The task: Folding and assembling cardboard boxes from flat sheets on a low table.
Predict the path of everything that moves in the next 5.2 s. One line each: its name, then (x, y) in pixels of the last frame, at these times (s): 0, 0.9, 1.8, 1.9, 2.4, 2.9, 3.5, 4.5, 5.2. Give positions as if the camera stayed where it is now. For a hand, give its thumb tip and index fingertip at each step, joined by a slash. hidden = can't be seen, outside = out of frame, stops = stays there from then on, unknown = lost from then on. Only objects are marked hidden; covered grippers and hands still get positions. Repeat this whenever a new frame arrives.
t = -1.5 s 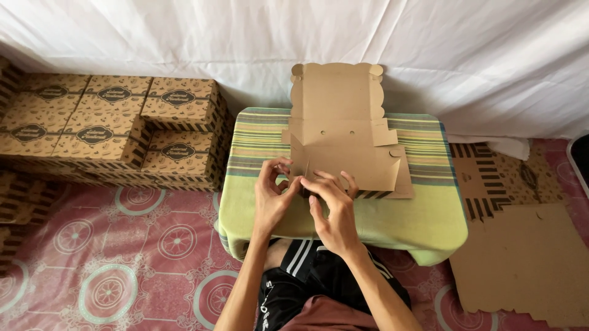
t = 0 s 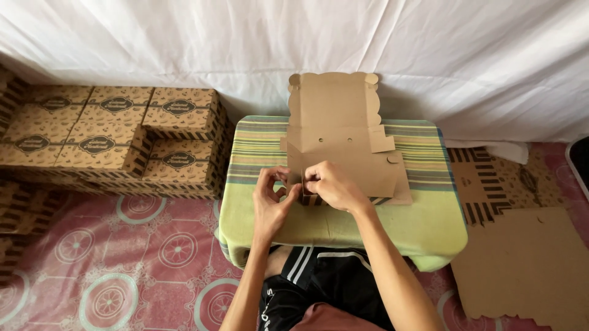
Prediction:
left hand: (301, 185)/(289, 172) (301, 186)/(292, 171) (296, 183)/(287, 171) (295, 183)/(286, 171) (297, 185)/(287, 172) (299, 185)/(289, 172) (297, 184)/(295, 171) (299, 185)/(304, 193) (296, 186)/(300, 193)
right hand: (310, 188)/(303, 190) (303, 186)/(310, 193) (305, 187)/(302, 195) (304, 186)/(302, 194) (305, 188)/(303, 196) (309, 187)/(306, 196) (308, 193)/(301, 198) (384, 177)/(390, 164) (384, 191)/(383, 180)

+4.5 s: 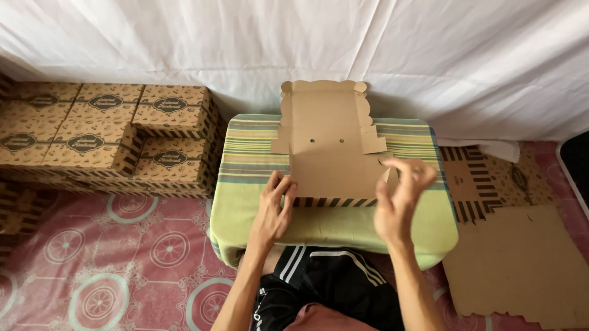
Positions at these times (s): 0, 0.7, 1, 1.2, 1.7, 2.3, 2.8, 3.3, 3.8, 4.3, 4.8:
left hand: (293, 183)/(298, 191) (289, 184)/(294, 191) (348, 203)/(356, 189) (363, 198)/(370, 189) (362, 197)/(370, 188) (371, 197)/(369, 188) (367, 195)/(363, 168) (369, 194)/(370, 169) (377, 189)/(371, 162) (366, 187)/(368, 152) (366, 192)/(369, 160)
right hand: (377, 174)/(384, 162) (378, 189)/(376, 177) (373, 185)/(375, 173) (374, 187)/(380, 168) (387, 192)/(390, 181) (373, 198)/(378, 188) (376, 196)/(378, 189) (375, 194)/(378, 187) (372, 197)/(375, 189) (366, 194)/(370, 181) (367, 196)/(370, 186)

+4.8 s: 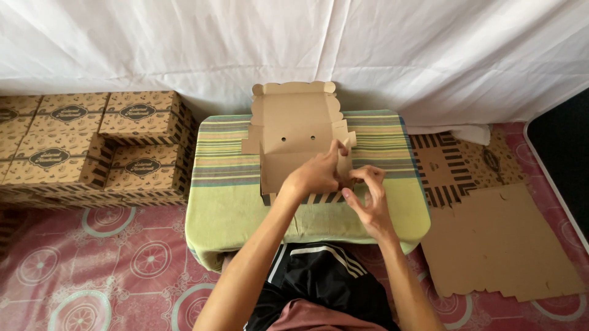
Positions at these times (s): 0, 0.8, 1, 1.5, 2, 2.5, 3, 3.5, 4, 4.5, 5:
brown cardboard box blank with scalloped lid: (300, 143) (302, 144) (303, 147) (305, 154) (306, 156) (305, 162) stops
left hand: (342, 185)/(342, 154) (268, 155)/(258, 122) (263, 161)/(261, 123) (265, 147)/(259, 126) (267, 151)/(270, 132) (345, 146)/(334, 145) (341, 151)/(337, 152) stops
right hand: (341, 189)/(344, 180) (339, 162)/(353, 127) (341, 168)/(345, 129) (328, 165)/(344, 123) (333, 161)/(337, 128) (344, 157)/(338, 137) (352, 159)/(365, 132) (354, 162)/(350, 155) stops

